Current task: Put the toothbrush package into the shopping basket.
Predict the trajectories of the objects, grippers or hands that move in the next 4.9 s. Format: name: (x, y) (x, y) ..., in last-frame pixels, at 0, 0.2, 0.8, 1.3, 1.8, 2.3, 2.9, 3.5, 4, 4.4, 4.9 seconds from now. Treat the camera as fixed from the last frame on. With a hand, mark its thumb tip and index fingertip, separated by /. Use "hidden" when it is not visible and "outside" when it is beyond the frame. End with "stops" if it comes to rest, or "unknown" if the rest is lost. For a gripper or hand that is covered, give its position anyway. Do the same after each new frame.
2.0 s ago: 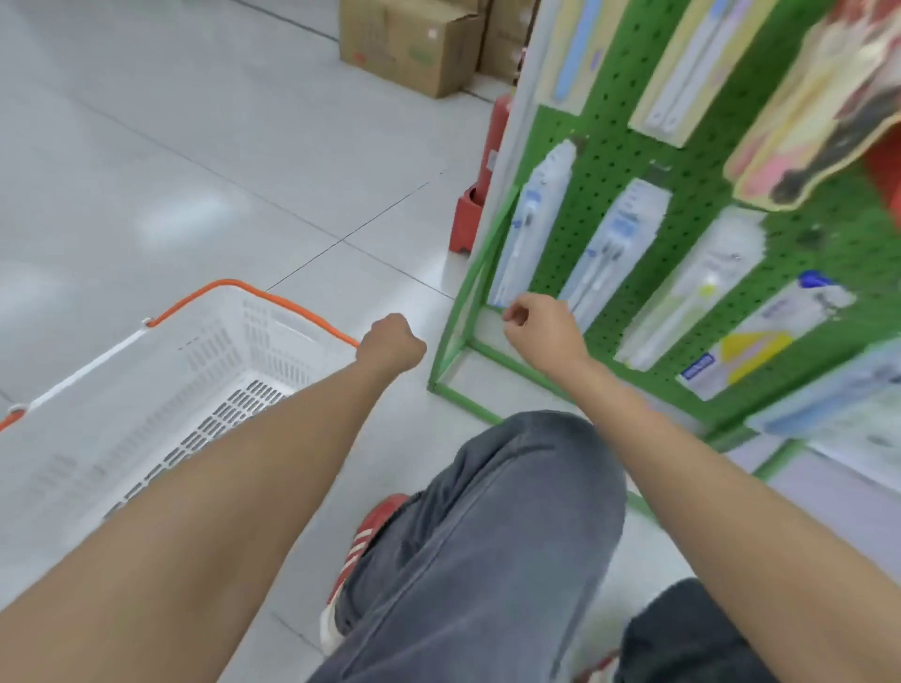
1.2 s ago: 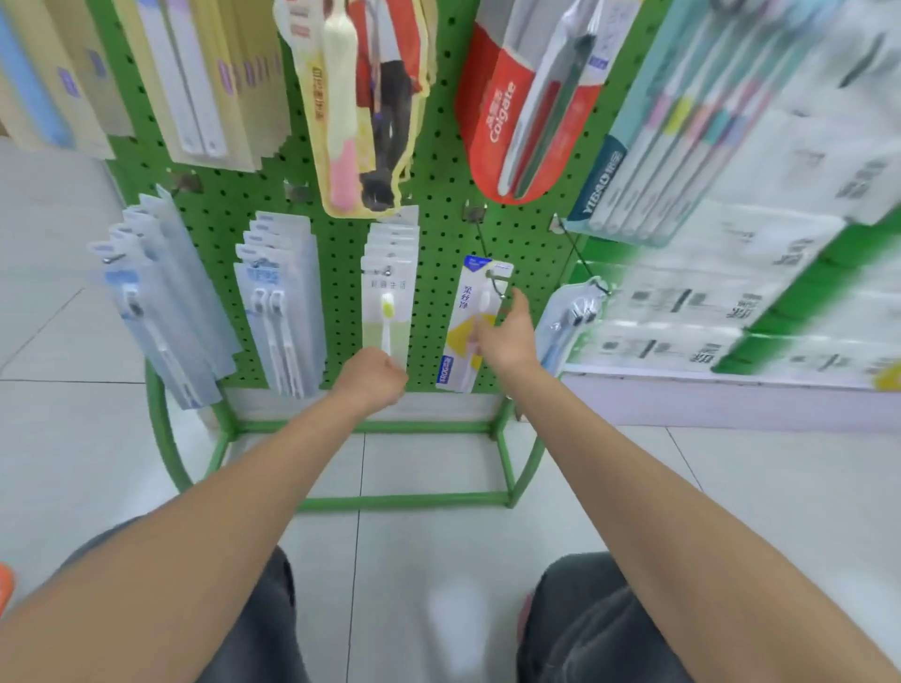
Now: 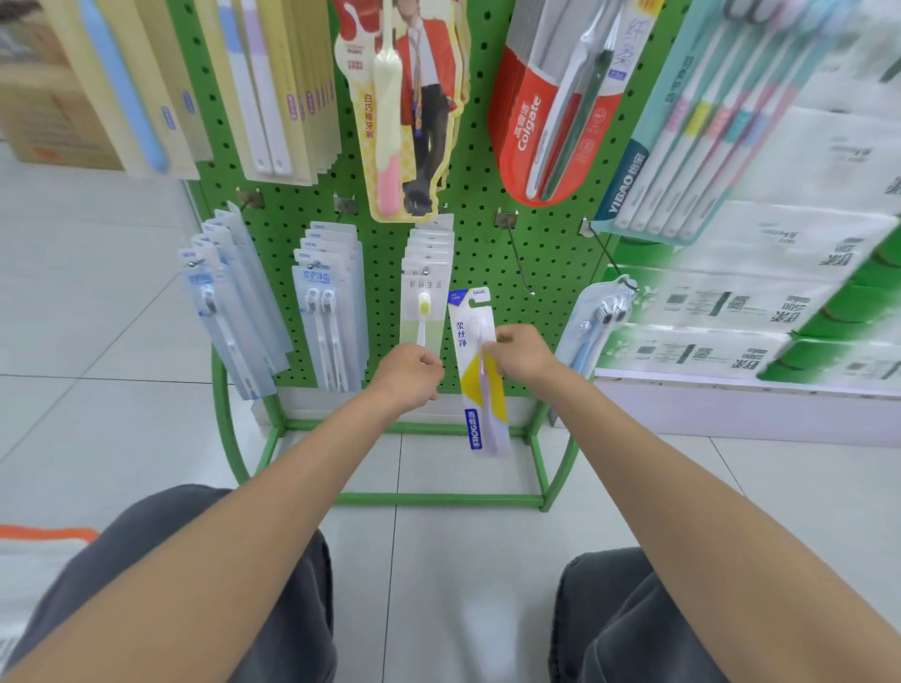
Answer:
white and yellow single toothbrush package: (480, 372) (455, 388) (471, 396) (455, 375) (461, 360) (450, 358) (463, 406) (480, 414) (493, 404) (500, 406) (501, 337)
left hand: (432, 369)/(441, 374) (454, 362)/(455, 353) (466, 380)/(478, 383) (457, 344)/(448, 345) (454, 322)/(451, 325) (450, 353)/(461, 345) (445, 373)/(470, 366) (465, 386)/(488, 390) (508, 406)/(517, 360) (491, 373)/(484, 365) (476, 321)/(479, 330)
right hand: (494, 350)/(497, 357) (479, 362)/(473, 368) (498, 318)/(509, 349) (508, 317)/(468, 376) (458, 468)/(471, 474) (453, 469)/(478, 399) (473, 419)/(491, 362) (529, 338)/(516, 360) (498, 353)/(498, 353) (527, 343)/(510, 338) (557, 360)/(556, 334)

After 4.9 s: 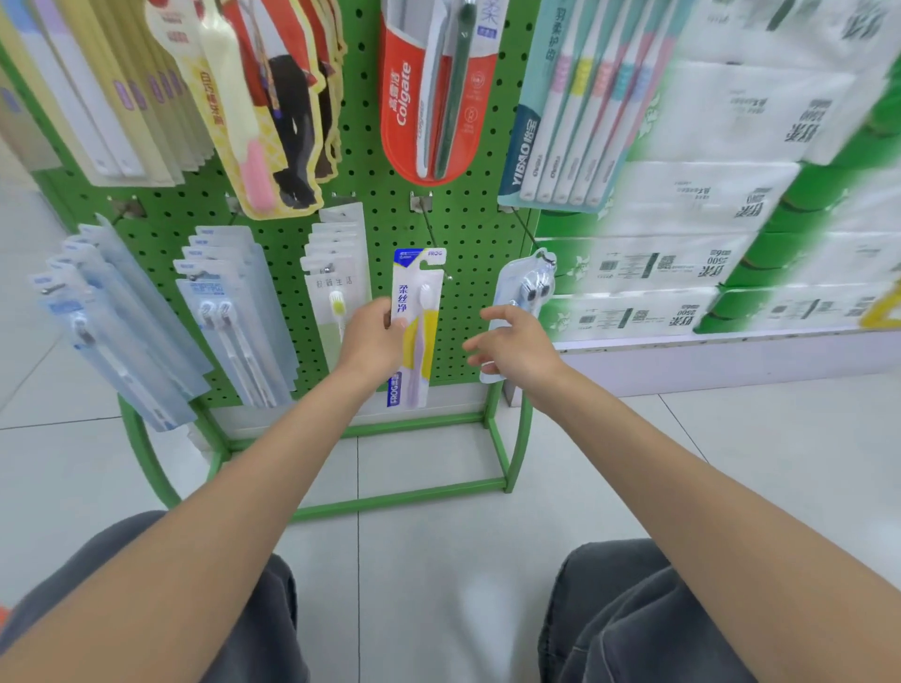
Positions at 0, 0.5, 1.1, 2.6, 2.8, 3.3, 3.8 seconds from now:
white and yellow single toothbrush package: (415, 330) (431, 331) (440, 316) stops
light blue twin toothbrush package: (520, 303) (520, 303) (520, 303) (506, 392) (476, 388) (421, 335) (427, 336)
left hand: (398, 314)/(404, 323) (410, 319)/(420, 325) (459, 375)/(459, 381) (482, 361)/(493, 365) (456, 352)/(468, 354) (378, 289)/(395, 292) (387, 279)/(405, 287)
right hand: (484, 344)/(482, 317) (489, 357)/(481, 334) (539, 360)/(518, 356) (536, 301)/(532, 321) (512, 306)/(501, 321) (433, 383)/(427, 386) (446, 468)/(453, 450)

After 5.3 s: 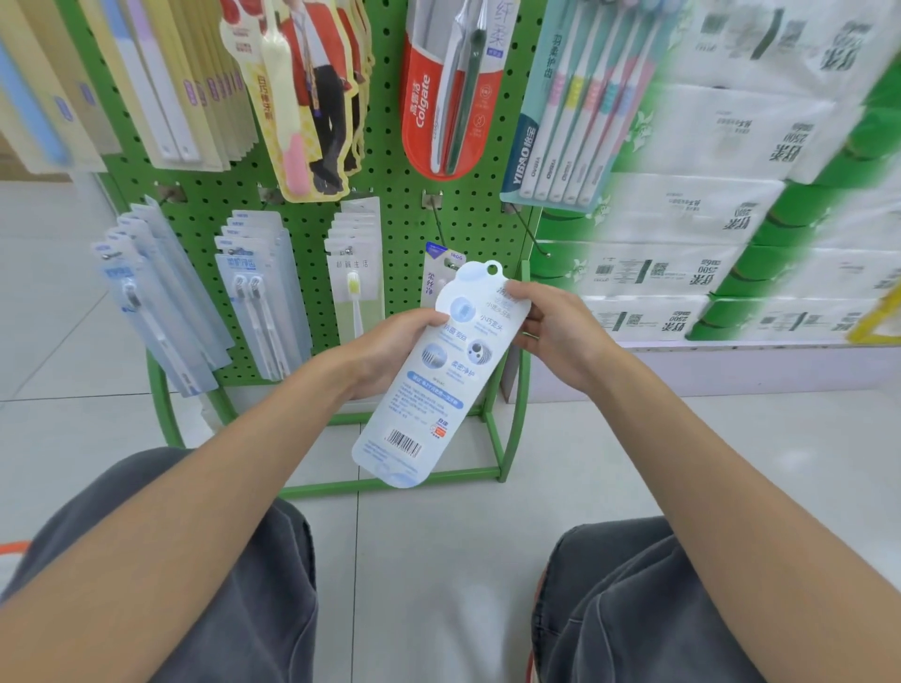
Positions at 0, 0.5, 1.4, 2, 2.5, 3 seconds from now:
light blue twin toothbrush package: (442, 376) (456, 357) (456, 356) (513, 344) (522, 336) (517, 311)
left hand: (445, 322)/(469, 340) (456, 334)/(474, 323) (467, 339)/(463, 327) (496, 339)/(501, 293) (505, 336)/(507, 290) (504, 328)/(514, 284)
right hand: (505, 292)/(495, 297) (464, 299)/(477, 293) (501, 287)/(486, 290) (539, 294)/(545, 289) (547, 288)/(557, 280) (539, 284)/(548, 269)

